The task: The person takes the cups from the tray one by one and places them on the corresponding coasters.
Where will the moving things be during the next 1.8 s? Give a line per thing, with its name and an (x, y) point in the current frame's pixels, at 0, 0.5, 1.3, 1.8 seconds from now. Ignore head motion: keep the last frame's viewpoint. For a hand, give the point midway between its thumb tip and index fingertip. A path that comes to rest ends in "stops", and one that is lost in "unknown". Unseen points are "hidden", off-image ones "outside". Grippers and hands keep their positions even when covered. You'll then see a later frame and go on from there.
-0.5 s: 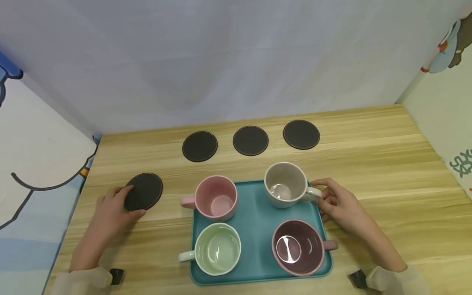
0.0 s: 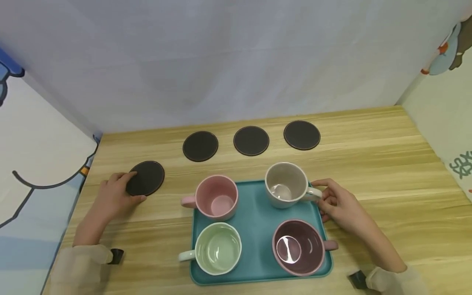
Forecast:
black round coaster: (145, 179) (148, 163) (150, 155) (150, 155)
left hand: (143, 182) (145, 169) (147, 161) (147, 164)

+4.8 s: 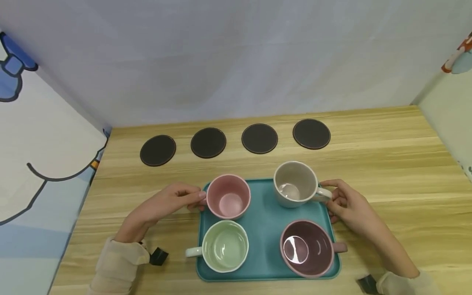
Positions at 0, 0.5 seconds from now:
pink mug: (229, 197) (208, 180)
left hand: (196, 198) (183, 187)

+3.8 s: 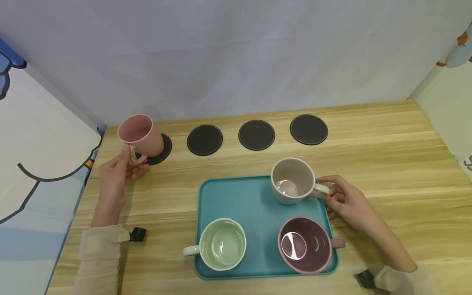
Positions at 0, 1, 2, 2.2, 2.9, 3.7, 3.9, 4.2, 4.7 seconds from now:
light green mug: (223, 244) (223, 244) (223, 244) (223, 244) (223, 244) (230, 238) (230, 235) (222, 213) (208, 168)
left hand: (138, 156) (165, 188) (183, 241) (184, 242) (187, 253) (191, 242) (192, 238) (187, 228) (189, 201)

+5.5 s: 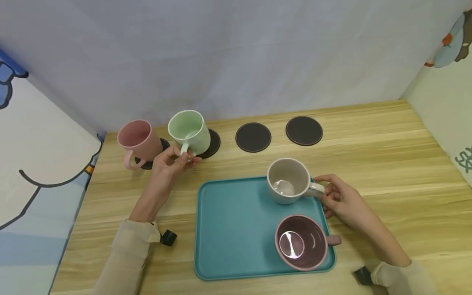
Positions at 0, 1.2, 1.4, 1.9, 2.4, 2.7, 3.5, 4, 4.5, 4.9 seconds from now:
left hand: (187, 158) (195, 155) (195, 154) (196, 152) (190, 168) (195, 177) (202, 188) stops

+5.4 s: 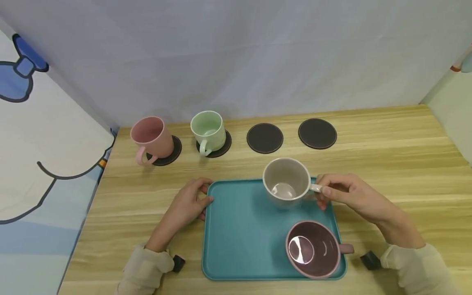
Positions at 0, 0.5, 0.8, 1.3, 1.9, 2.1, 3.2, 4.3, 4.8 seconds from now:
beige mug: (286, 182) (293, 153) (308, 132) (325, 116) stops
right hand: (314, 193) (314, 173) (324, 156) (331, 140) (328, 139) (327, 139) (324, 138) (326, 155) (320, 176)

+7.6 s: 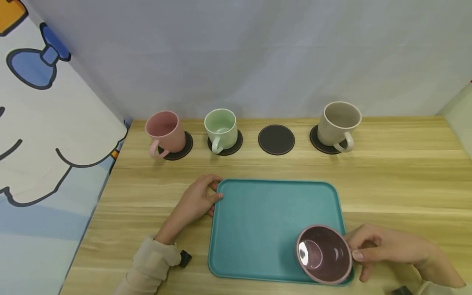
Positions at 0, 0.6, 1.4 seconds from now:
dark mauve mug: (324, 254) (312, 224) (292, 171)
right hand: (344, 257) (328, 237) (311, 198)

